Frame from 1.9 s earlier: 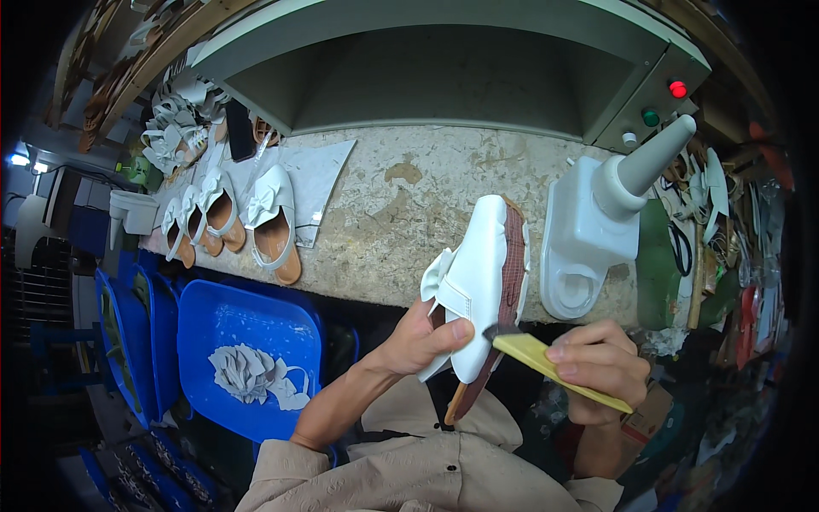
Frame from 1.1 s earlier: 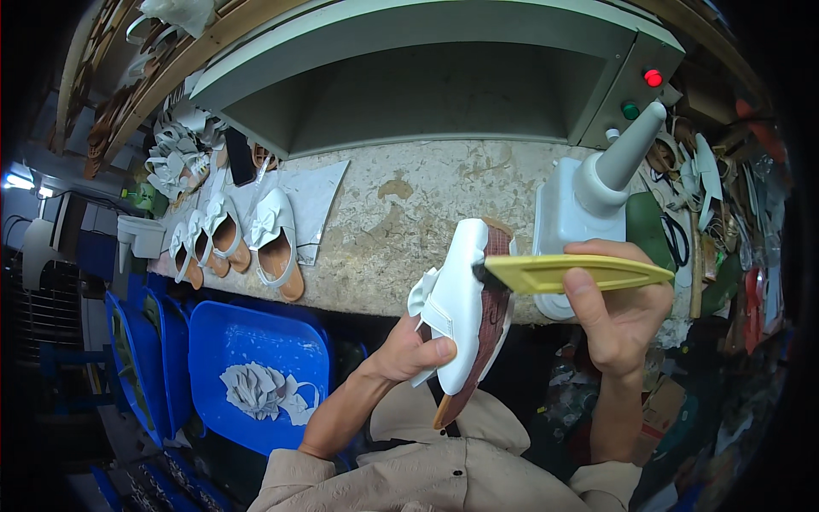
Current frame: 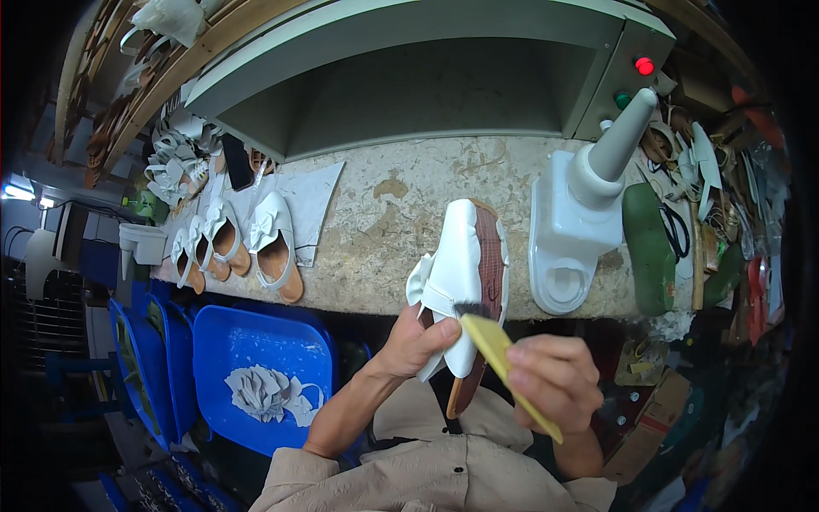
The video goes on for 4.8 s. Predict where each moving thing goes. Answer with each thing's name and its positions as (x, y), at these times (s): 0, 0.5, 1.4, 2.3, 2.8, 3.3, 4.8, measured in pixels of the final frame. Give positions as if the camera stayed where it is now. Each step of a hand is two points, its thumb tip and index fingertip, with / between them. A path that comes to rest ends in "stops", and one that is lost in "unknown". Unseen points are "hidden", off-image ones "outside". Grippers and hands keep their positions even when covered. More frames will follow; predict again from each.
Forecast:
white bow sandal: hidden hidden outside outside outside outside (427, 321)
yellow glue brush: (507, 367) (620, 369) (689, 409) (682, 407) (682, 411) (681, 395) (605, 369)
left hand: (457, 323)/(462, 277) (437, 322)/(443, 283) unknown
right hand: (502, 382)/(513, 369) (614, 373)/(637, 358) (693, 409)/(690, 402) (687, 409)/(684, 400) (687, 412)/(685, 402) (688, 395)/(682, 387) (621, 393)/(610, 326)

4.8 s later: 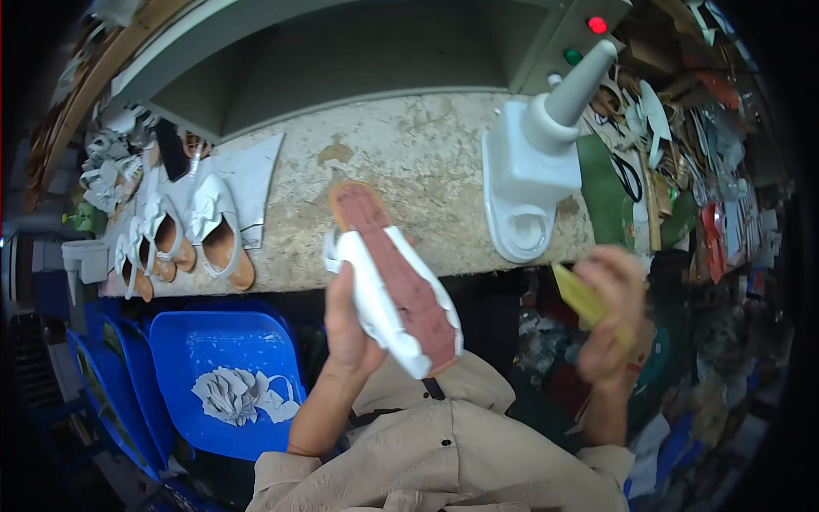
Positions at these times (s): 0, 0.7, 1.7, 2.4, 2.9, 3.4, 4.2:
white bow sandal: (393, 284) (389, 274) (422, 266) (432, 285) (427, 290) (429, 291) (424, 282)
yellow glue brush: (589, 305) (557, 239) (521, 223) (522, 273) (520, 299) (538, 213) (505, 287)
left hand: (338, 259)/(386, 234) (345, 266)/(389, 238) (444, 310)/(443, 252) (447, 314)/(444, 246) (442, 314)/(439, 246) (441, 316)/(439, 251) (433, 290)/(420, 230)
right hand: (612, 324)/(584, 264) (561, 245)/(555, 233) (535, 233)/(539, 208) (521, 282)/(535, 271) (522, 306)/(529, 294) (547, 221)/(555, 197) (503, 298)/(519, 275)

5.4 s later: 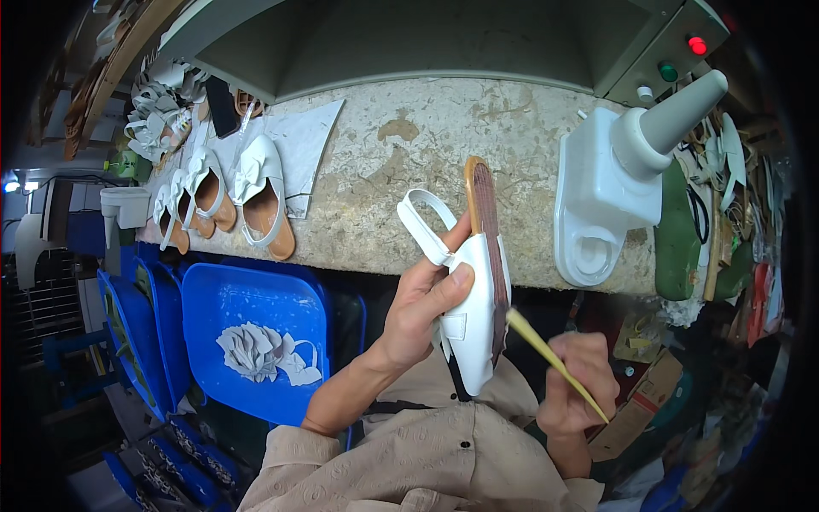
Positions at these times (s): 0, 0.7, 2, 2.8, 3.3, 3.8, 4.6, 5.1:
white bow sandal: (473, 284) (474, 286) (451, 261) (474, 257) (475, 259) (477, 258) (478, 257) (480, 248)
yellow glue brush: (555, 364) (558, 335) (624, 271) (564, 316) (553, 363) (552, 365) (585, 306) (565, 346)
left hand: (466, 268)/(466, 215) (469, 325)/(463, 235) (422, 287)/(429, 240) (465, 282)/(467, 230) (476, 264)/(472, 231) (476, 255)/(477, 229) (483, 267)/(475, 232) (475, 239)/(480, 220)
right hand: (546, 377)/(555, 369) (551, 341)/(566, 322) (627, 277)/(624, 262) (565, 328)/(577, 306) (543, 368)/(566, 358) (552, 382)/(560, 373) (593, 308)/(603, 281) (556, 360)/(580, 344)

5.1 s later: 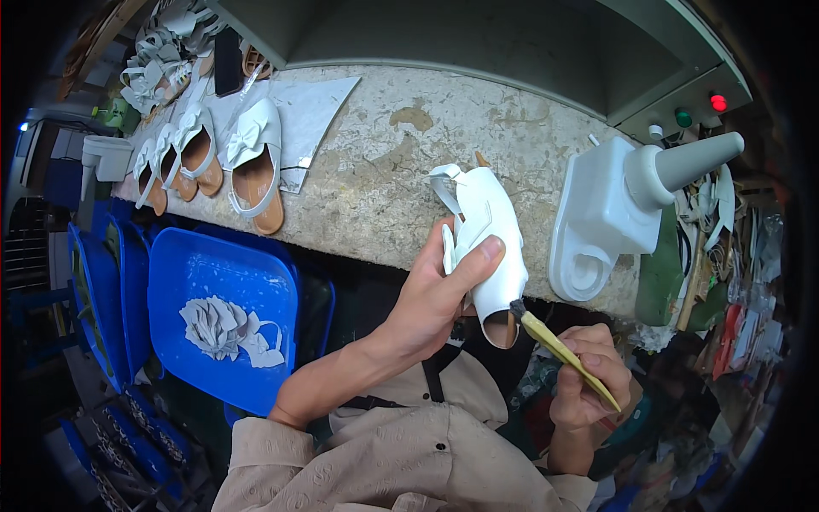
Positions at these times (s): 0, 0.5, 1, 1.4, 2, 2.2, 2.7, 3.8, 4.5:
white bow sandal: (488, 250) (481, 242) (503, 260) (506, 282) (510, 293) (506, 291) (507, 290) (509, 293) (500, 294)
yellow glue brush: (564, 355) (590, 359) (603, 326) (665, 336) (625, 349) (618, 366) (617, 369) (605, 367) (579, 394)
left hand: (488, 240)/(489, 222) (481, 226)/(483, 210) (479, 321)/(471, 237) (487, 321)/(531, 257) (492, 334)/(534, 261) (490, 333)/(528, 257) (493, 332)/(529, 255) (518, 342)/(531, 248) (513, 344)/(516, 239)
right hand: (553, 368)/(580, 354) (539, 346)/(571, 317) (571, 303)/(583, 307) (685, 330)/(681, 302) (622, 362)/(639, 346) (620, 373)/(634, 368) (632, 380)/(624, 375) (594, 377)/(616, 365) (556, 416)/(589, 399)

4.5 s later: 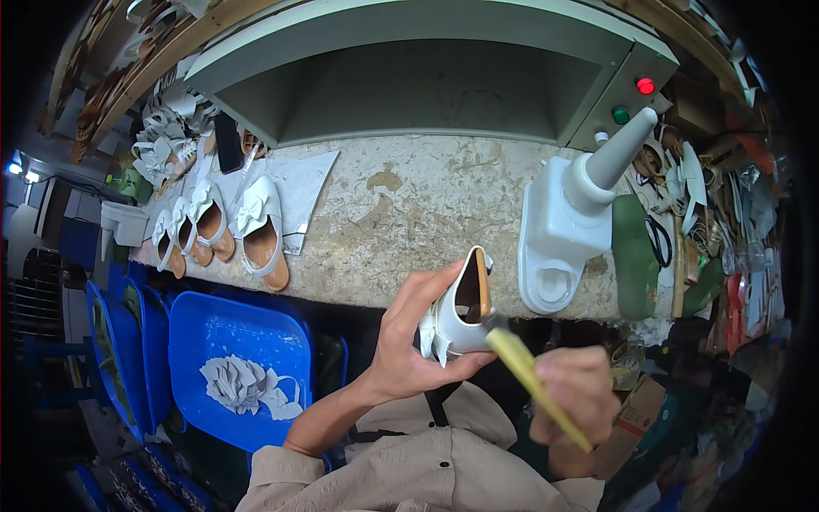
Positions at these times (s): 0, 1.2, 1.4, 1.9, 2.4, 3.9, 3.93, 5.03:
white bow sandal: (458, 311) (434, 322) (433, 325) (460, 331) (463, 330) (461, 322) (461, 321) (453, 295)
yellow glue brush: (535, 381) (584, 299) (581, 294) (560, 298) (544, 326) (528, 353) (528, 354) (509, 400)
left hand: (481, 353)/(460, 264) (407, 315)/(426, 298) (403, 315)/(421, 300) (460, 348)/(462, 294) (468, 342)/(462, 290) (456, 310)/(457, 282) (457, 309)/(457, 282) (455, 283)/(454, 266)
right hand: (519, 405)/(543, 384) (588, 303)/(586, 287) (584, 300)/(583, 287) (568, 304)/(574, 280) (541, 333)/(555, 318) (525, 360)/(540, 343) (525, 361)/(540, 344) (506, 401)/(516, 392)

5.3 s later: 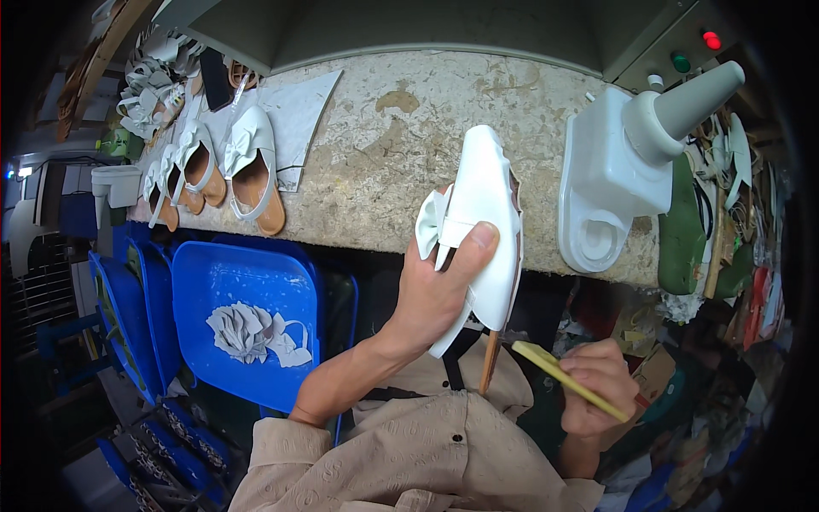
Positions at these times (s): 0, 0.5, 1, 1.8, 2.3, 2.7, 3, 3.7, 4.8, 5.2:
white bow sandal: (481, 239) (484, 236) (487, 214) (482, 202) (471, 172) (476, 167) (481, 164) (485, 167) (490, 214) (492, 227)
yellow glue brush: (567, 379) (580, 342) (576, 367) (576, 334) (569, 339) (580, 306) (587, 328) (582, 320) (603, 260) (603, 275)
left hand: (489, 226)/(483, 201) (497, 225)/(483, 189) (511, 208)/(475, 160) (502, 184)/(470, 153) (490, 145)/(458, 129) (490, 130)/(468, 126) (488, 126)/(478, 129) (481, 125)/(496, 135) (477, 152)/(510, 151) (479, 174)/(510, 158)
right hand: (561, 375)/(574, 369) (579, 352)/(598, 332) (570, 364)/(586, 356) (581, 334)/(596, 313) (567, 341)/(584, 331) (576, 313)/(588, 301) (592, 330)/(594, 324) (593, 346)/(588, 322) (603, 279)/(611, 249) (608, 281)/(619, 245)

